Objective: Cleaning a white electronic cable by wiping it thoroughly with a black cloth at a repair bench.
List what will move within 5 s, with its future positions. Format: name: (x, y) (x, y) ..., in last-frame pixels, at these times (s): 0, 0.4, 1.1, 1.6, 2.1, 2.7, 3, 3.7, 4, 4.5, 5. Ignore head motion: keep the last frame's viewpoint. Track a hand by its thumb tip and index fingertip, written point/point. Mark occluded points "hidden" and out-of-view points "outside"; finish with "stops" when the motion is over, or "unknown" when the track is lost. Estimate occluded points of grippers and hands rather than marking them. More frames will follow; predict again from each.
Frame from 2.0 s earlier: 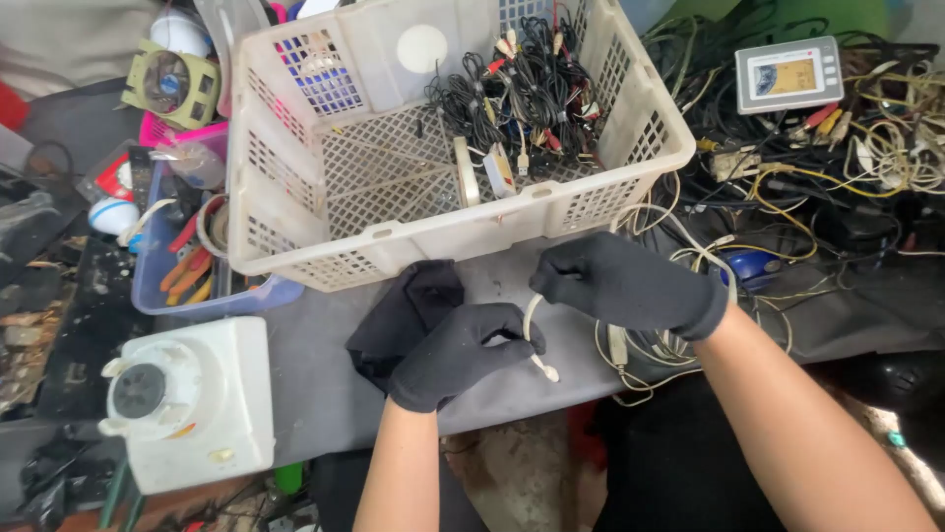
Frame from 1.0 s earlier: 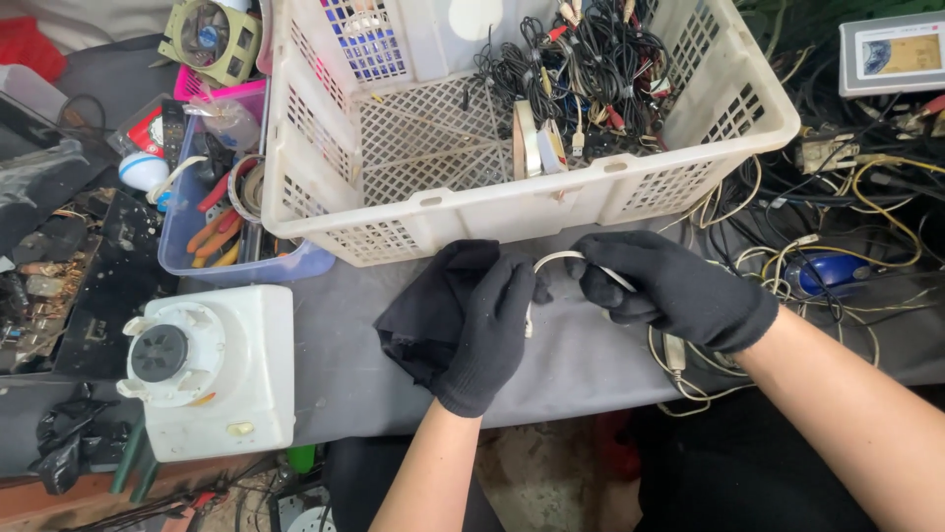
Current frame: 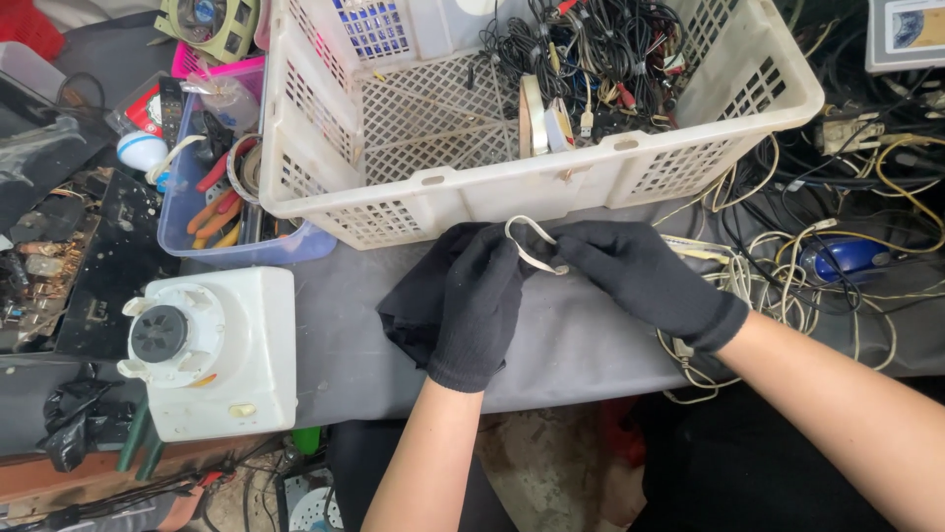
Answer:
white flat USB cable: (526, 245) (520, 253) (526, 262) (529, 259) (520, 270) (507, 274) (503, 272) (485, 261) (485, 264) (486, 262) (495, 269)
left hand: (522, 233)/(526, 237) (500, 230)/(506, 210) (514, 235)/(495, 211) (510, 238)/(503, 219) (477, 228)/(485, 217) (464, 225)/(478, 215) (466, 225)/(469, 215) (418, 235)/(421, 223) (415, 232)/(417, 224) (417, 235)/(420, 224) (455, 232)/(459, 220)
right hand: (552, 241)/(541, 247) (528, 269)/(544, 309) (528, 283)/(542, 312) (541, 271)/(557, 300) (534, 274)/(555, 320) (516, 297)/(537, 338) (517, 309)/(545, 335) (527, 290)/(517, 256) (531, 297)/(519, 268) (532, 291)/(544, 299) (521, 288)/(516, 254)

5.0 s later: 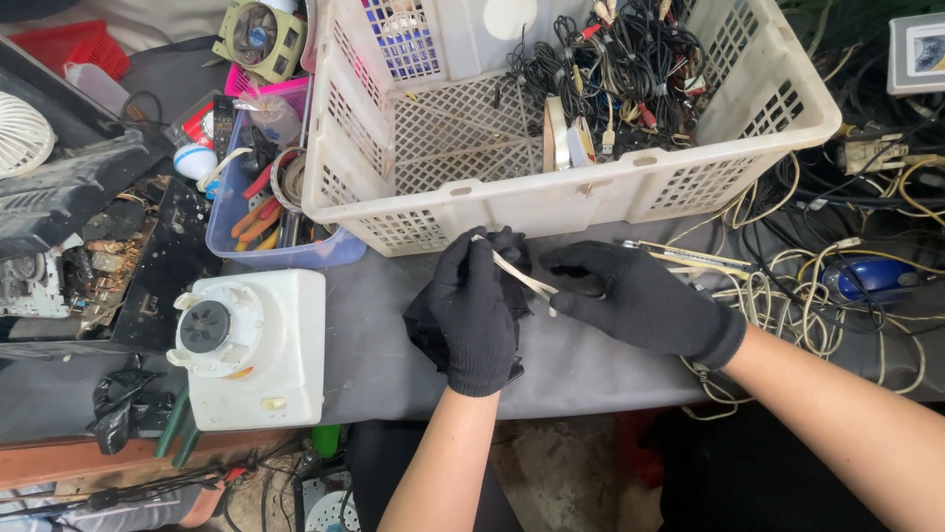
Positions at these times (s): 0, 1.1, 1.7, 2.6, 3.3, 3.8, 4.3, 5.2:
white flat USB cable: (520, 275) (553, 278) (534, 273) (535, 253) (533, 250) (545, 246) (533, 244) (527, 261)
left hand: (482, 238)/(486, 228) (542, 239)/(552, 235) (512, 237)/(522, 222) (542, 230)/(550, 224) (542, 262)/(546, 259) (567, 260)/(571, 263) (554, 254)/(550, 251) (517, 244)/(531, 235)
right hand: (545, 292)/(540, 260) (557, 288)/(555, 305) (554, 303)/(561, 317) (572, 282)/(553, 276) (580, 285)/(572, 278) (576, 273)/(557, 253) (579, 274)/(562, 256) (564, 290)/(557, 297)

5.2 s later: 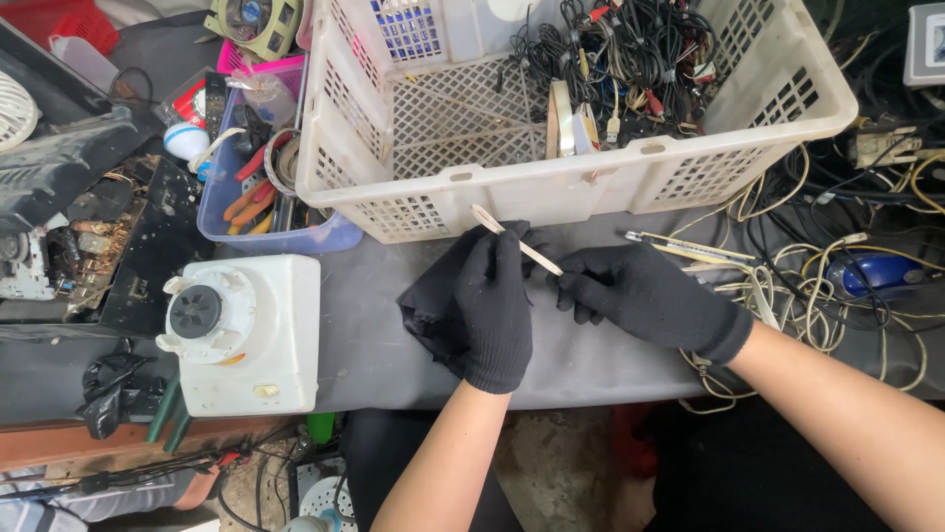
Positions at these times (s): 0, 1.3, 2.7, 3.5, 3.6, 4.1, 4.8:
white flat USB cable: (527, 250) (509, 266) (512, 303) (587, 271) (594, 268) (586, 290) (589, 266)
left hand: (517, 232)/(531, 223) (469, 224)/(488, 215) (448, 233)/(478, 243) (592, 263)/(588, 291) (597, 268)/(592, 304) (590, 271)/(596, 292) (590, 272)/(591, 293)
right hand: (564, 280)/(556, 287) (551, 307)/(529, 299) (558, 319)/(550, 310) (584, 277)/(577, 241) (581, 290)/(573, 267) (584, 273)/(581, 261) (599, 263)/(588, 248)

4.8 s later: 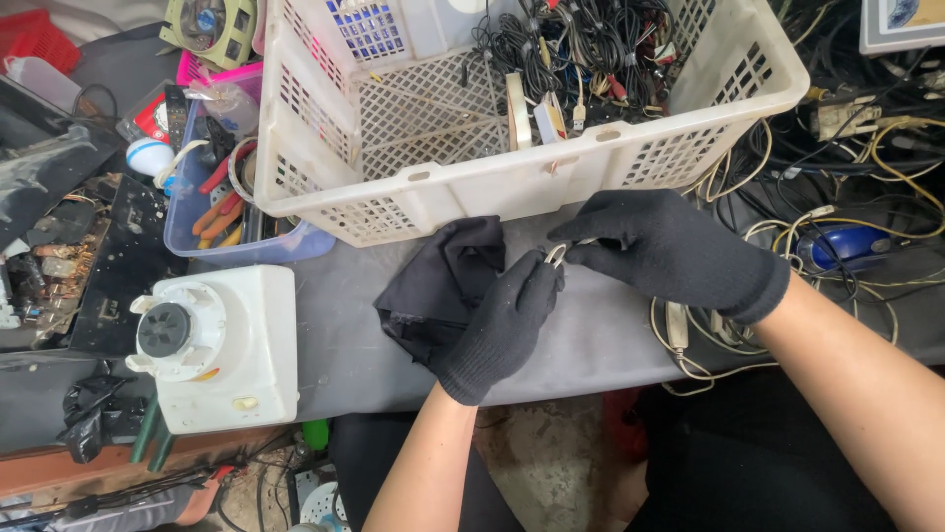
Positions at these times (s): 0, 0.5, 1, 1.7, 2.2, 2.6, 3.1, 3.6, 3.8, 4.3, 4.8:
white flat USB cable: (555, 257) (554, 262) (541, 248) (546, 248) (542, 247) (540, 256) (514, 252) (499, 267) (493, 272) (474, 288) (503, 271)
left hand: (560, 262)/(563, 284) (565, 272)/(567, 296) (542, 255)/(542, 254) (538, 265)/(542, 285) (545, 255)/(539, 248) (544, 256)/(543, 254) (509, 233)/(522, 226) (483, 220)/(483, 217) (473, 229)/(487, 221) (453, 237)/(461, 269) (511, 247)/(498, 270)
right hand: (561, 254)/(551, 240) (558, 256)/(553, 245) (570, 241)/(566, 242) (573, 237)/(556, 224) (558, 229)/(553, 231) (555, 249)/(550, 252) (528, 242)/(528, 228) (517, 263)/(527, 287) (514, 270)/(534, 296) (505, 325)/(529, 351) (547, 284)/(549, 278)

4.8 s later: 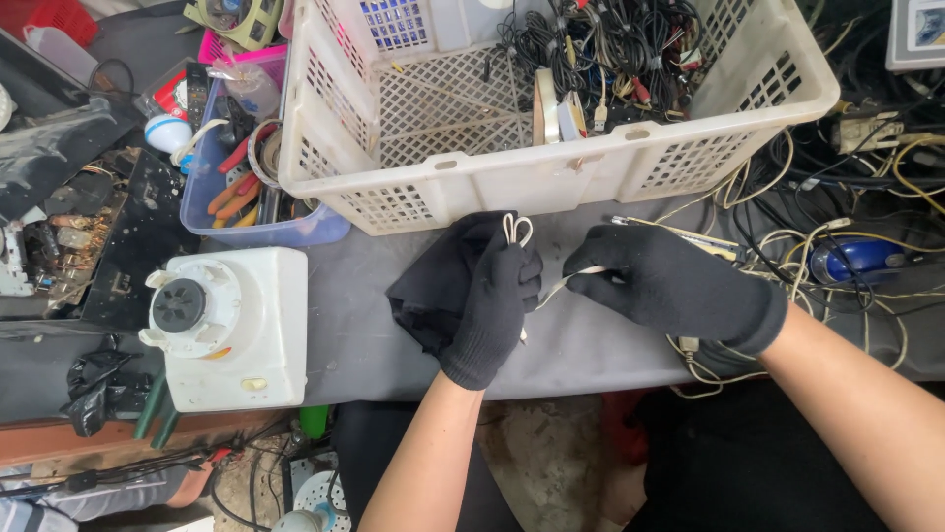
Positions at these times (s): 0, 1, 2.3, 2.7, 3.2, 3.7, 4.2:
white flat USB cable: (521, 266) (535, 262) (568, 281) (561, 286) (574, 264) (569, 250) (563, 249)
left hand: (529, 242)/(514, 265) (565, 288)/(538, 233) (581, 254)/(565, 293) (567, 265)/(572, 288) (572, 272)/(583, 295) (578, 270)/(572, 288) (561, 259)/(562, 271)
right hand: (567, 280)/(569, 274) (552, 297)/(552, 291) (572, 249)/(564, 237) (554, 251)/(551, 249) (582, 237)/(564, 233) (588, 237)/(596, 238) (566, 226)/(566, 242)

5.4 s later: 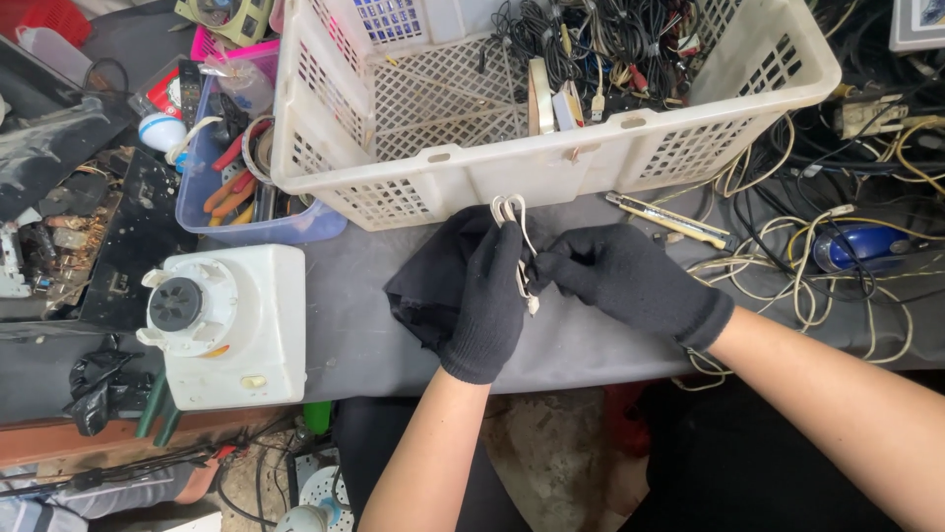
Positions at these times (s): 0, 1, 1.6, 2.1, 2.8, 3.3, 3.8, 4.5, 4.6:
white flat USB cable: (524, 254) (489, 271) (538, 275) (536, 252) (555, 236) (546, 240) (565, 243) (538, 240) (547, 248)
left hand: (519, 216)/(525, 214) (460, 219)/(474, 240) (533, 212)/(531, 213) (547, 273)/(534, 222) (567, 245)/(567, 273) (543, 269)/(542, 246) (575, 259)/(574, 277) (570, 229)/(556, 259) (576, 229)/(559, 259)
right hand: (541, 259)/(550, 283) (567, 282)/(572, 277) (547, 275)/(563, 274) (552, 279)/(552, 266) (573, 239)/(560, 215) (569, 233)/(558, 218) (569, 235)/(570, 223) (588, 227)/(587, 215) (580, 239)/(579, 224)

